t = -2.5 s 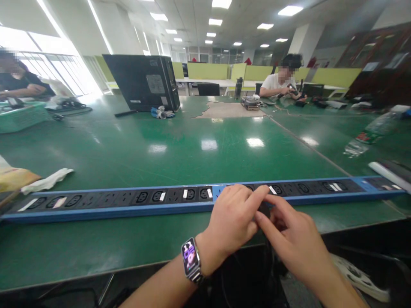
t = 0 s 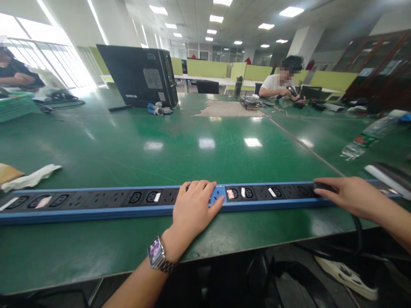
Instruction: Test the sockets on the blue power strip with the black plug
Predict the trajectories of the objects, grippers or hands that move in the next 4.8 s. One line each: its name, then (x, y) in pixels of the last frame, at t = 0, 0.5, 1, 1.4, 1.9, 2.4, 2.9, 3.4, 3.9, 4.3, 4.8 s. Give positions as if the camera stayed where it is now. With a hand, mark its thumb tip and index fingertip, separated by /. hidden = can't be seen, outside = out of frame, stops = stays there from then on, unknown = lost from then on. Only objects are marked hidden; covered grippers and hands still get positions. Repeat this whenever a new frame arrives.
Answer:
black plug with cable: (322, 187) (192, 191) (172, 196) (170, 192) (219, 192) (222, 195) (274, 188) (263, 192) (323, 189) (321, 187) (237, 202)
left hand: (221, 196)/(216, 186) (207, 186)/(205, 166) (182, 200)/(179, 187) (183, 193)/(184, 178) (221, 196)/(221, 185) (223, 199)/(224, 187) (225, 206)/(220, 171) (218, 210)/(207, 183) (218, 211)/(208, 183) (219, 211)/(208, 183) (236, 204)/(234, 183)
right hand: (316, 189)/(315, 184) (263, 191)/(253, 179) (259, 211)/(257, 211) (257, 210)/(255, 212) (257, 210)/(255, 214) (258, 210)/(255, 213) (270, 186)/(267, 185) (259, 189)/(260, 192) (322, 187)/(320, 183) (314, 187)/(313, 184) (243, 207)/(242, 187)

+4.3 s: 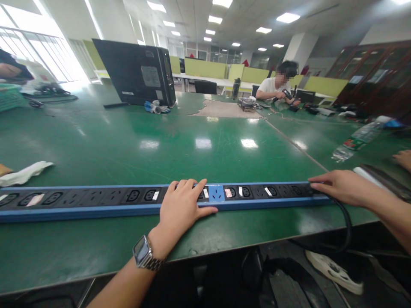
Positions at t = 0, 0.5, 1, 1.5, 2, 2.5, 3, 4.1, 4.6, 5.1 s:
black plug with cable: (314, 187) (236, 200) (164, 195) (212, 187) (223, 192) (265, 188) (261, 189) (214, 187) (165, 190) (161, 192)
left hand: (217, 209)/(206, 181) (234, 201)/(233, 181) (171, 199)/(171, 187) (218, 193)/(216, 183) (226, 196)/(229, 184) (215, 199)/(208, 182) (218, 206)/(209, 184) (213, 194)/(214, 176) (171, 198)/(171, 184) (168, 198)/(170, 185)
right hand: (308, 186)/(307, 183) (241, 204)/(241, 185) (252, 208)/(250, 212) (249, 208)/(248, 214) (254, 207)/(250, 207) (265, 185)/(264, 186) (266, 183)/(266, 185) (260, 200)/(262, 187) (261, 205)/(262, 209) (260, 206)/(262, 211)

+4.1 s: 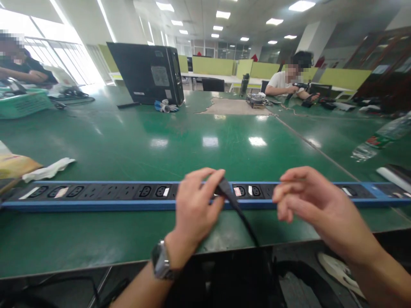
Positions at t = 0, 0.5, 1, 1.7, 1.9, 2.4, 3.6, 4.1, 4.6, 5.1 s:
black plug with cable: (224, 186) (176, 187) (172, 189) (167, 190) (177, 193) (222, 191) (273, 187) (333, 184) (332, 185) (166, 187)
left hand: (223, 193)/(223, 174) (181, 195)/(181, 182) (179, 195)/(180, 182) (177, 198)/(176, 183) (175, 197)/(184, 187) (221, 195)/(226, 183) (218, 198)/(213, 182) (221, 205)/(213, 183) (219, 205)/(213, 183) (177, 189)/(174, 172)
right hand: (273, 201)/(274, 186) (271, 205)/(273, 209) (271, 207)/(272, 212) (270, 206)/(272, 212) (271, 206)/(272, 211) (268, 207)/(269, 213) (271, 190)/(271, 188) (339, 184)/(339, 181) (336, 186)/(341, 185) (261, 207)/(258, 208)

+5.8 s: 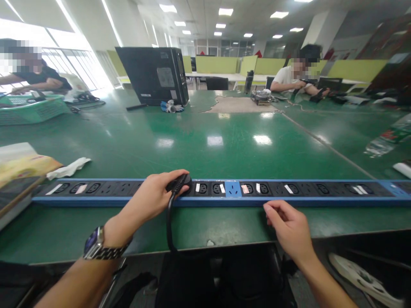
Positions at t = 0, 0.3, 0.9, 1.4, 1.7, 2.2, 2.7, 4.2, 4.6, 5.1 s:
black plug with cable: (180, 181) (181, 186) (189, 179) (230, 172) (232, 176) (277, 153) (276, 175) (335, 180) (344, 142) (174, 182)
long blue power strip: (232, 192) (232, 192) (232, 180) (229, 189) stops
left hand: (190, 188)/(190, 178) (188, 193)/(189, 181) (191, 179)/(189, 169) (236, 177)/(235, 168) (232, 179)/(235, 171) (236, 191)/(229, 171) (232, 197)/(226, 175) (233, 201)/(226, 179) (236, 203)/(229, 175) (181, 184)/(177, 171)
right hand: (266, 207)/(265, 212) (283, 196)/(280, 206) (273, 180)/(275, 197) (271, 183)/(274, 199) (269, 181)/(268, 195) (277, 160)/(274, 156) (280, 177)/(274, 174) (330, 183)/(330, 181) (338, 151)/(342, 146) (257, 199)/(256, 205)

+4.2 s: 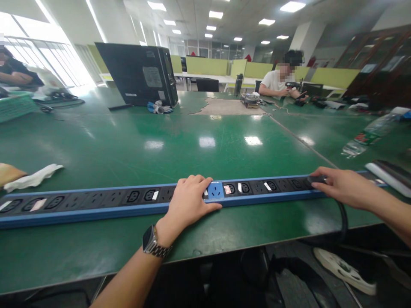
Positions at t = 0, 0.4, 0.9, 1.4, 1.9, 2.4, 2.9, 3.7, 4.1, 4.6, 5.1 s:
black plug with cable: (315, 181) (322, 145) (156, 190) (157, 194) (163, 194) (214, 192) (259, 184) (259, 186) (334, 132) (314, 181) (186, 190)
left hand: (220, 205)/(213, 183) (223, 207)/(216, 179) (163, 191)/(160, 177) (165, 201)/(166, 188) (169, 200)/(168, 187) (215, 196)/(217, 183) (256, 199)/(256, 167) (233, 204)/(226, 181) (233, 205)/(226, 181) (232, 203)/(225, 180) (200, 183)/(198, 166)
right hand: (311, 183)/(312, 182) (317, 154)/(321, 149) (243, 203)/(242, 210) (251, 204)/(253, 215) (250, 203)/(251, 213) (250, 202)/(252, 214) (259, 188)/(257, 182) (256, 185)/(260, 188) (321, 138)/(317, 133) (310, 184)/(308, 182) (283, 181)/(273, 183)

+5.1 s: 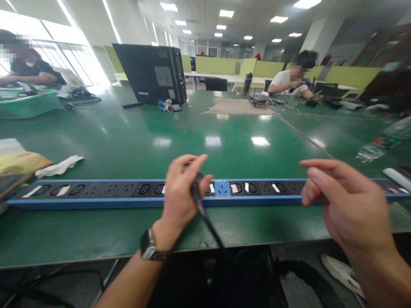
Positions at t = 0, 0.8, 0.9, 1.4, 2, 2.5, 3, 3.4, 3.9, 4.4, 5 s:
black plug with cable: (195, 186) (172, 171) (215, 184) (263, 209) (272, 185) (268, 185) (325, 181) (275, 191) (170, 189) (170, 186) (225, 187)
left hand: (209, 180)/(207, 163) (187, 176)/(182, 161) (219, 189)/(217, 177) (253, 211)/(259, 182) (218, 203)/(217, 182) (216, 203)/(217, 182) (216, 202)/(218, 182) (253, 215)/(248, 180) (179, 196)/(176, 185) (180, 188)/(178, 175) (225, 194)/(226, 183)
right hand: (292, 179)/(281, 182) (265, 212)/(264, 218) (266, 212)/(264, 217) (258, 216)/(257, 199) (267, 187)/(271, 189) (269, 186)/(269, 187) (321, 182)/(320, 178) (277, 192)/(274, 187) (265, 206)/(264, 210) (260, 207)/(260, 214) (260, 201)/(256, 206)

